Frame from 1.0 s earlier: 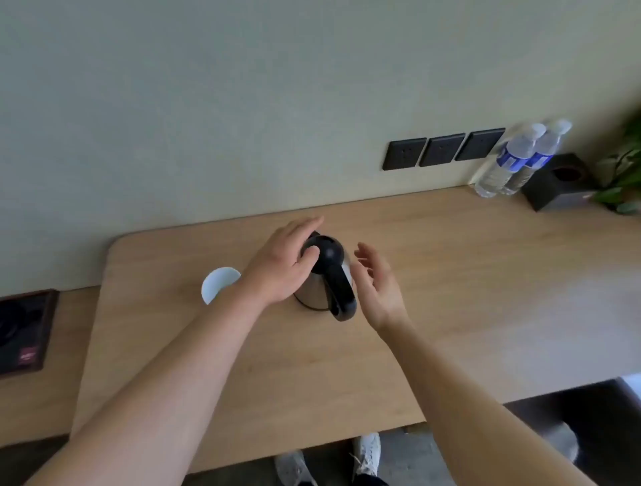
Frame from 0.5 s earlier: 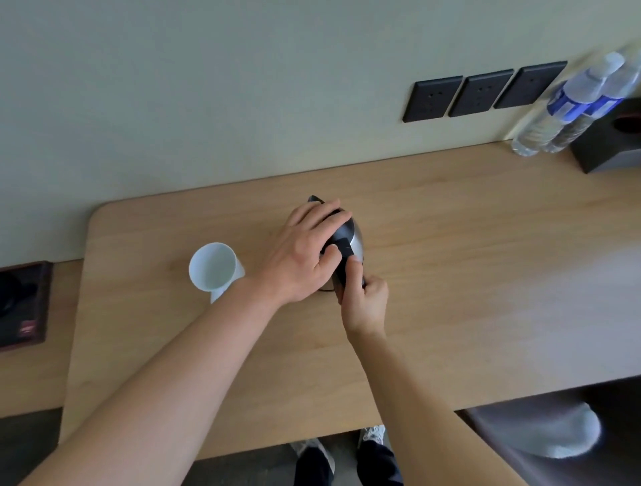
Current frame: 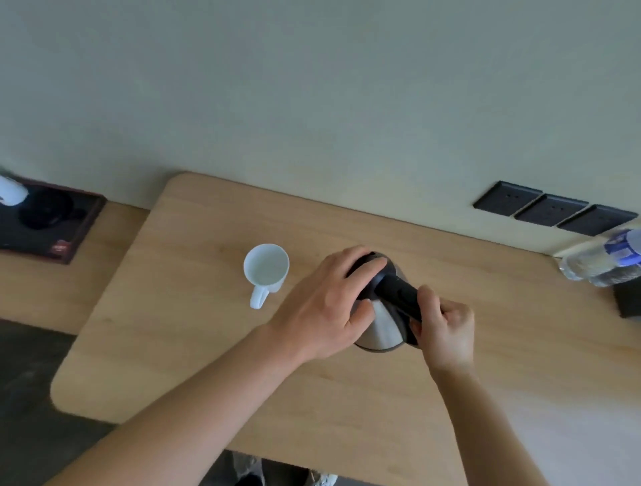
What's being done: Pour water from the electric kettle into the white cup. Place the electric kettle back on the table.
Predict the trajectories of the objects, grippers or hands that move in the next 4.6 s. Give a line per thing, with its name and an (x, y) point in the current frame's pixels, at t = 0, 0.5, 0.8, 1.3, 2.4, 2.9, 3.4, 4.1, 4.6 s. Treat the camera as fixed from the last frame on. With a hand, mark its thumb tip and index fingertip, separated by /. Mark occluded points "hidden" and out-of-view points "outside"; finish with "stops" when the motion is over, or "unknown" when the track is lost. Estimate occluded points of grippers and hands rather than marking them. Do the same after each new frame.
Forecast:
steel electric kettle with black handle: (381, 305) (305, 285) (305, 283) (314, 284) (316, 286) (317, 286) (317, 287) (319, 287) (369, 287)
left hand: (362, 299)/(378, 261) (278, 284)/(290, 241) (275, 284)/(283, 238) (286, 288)/(287, 240) (291, 295)/(283, 243) (294, 296)/(285, 244) (292, 296)/(284, 243) (289, 294)/(288, 236) (357, 290)/(379, 249)
right hand: (421, 294)/(434, 333) (335, 248)/(365, 272) (325, 241)/(352, 267) (326, 235)/(358, 262) (327, 238)/(351, 267) (328, 237)/(354, 267) (329, 238)/(354, 264) (342, 241)/(374, 265) (431, 281)/(431, 319)

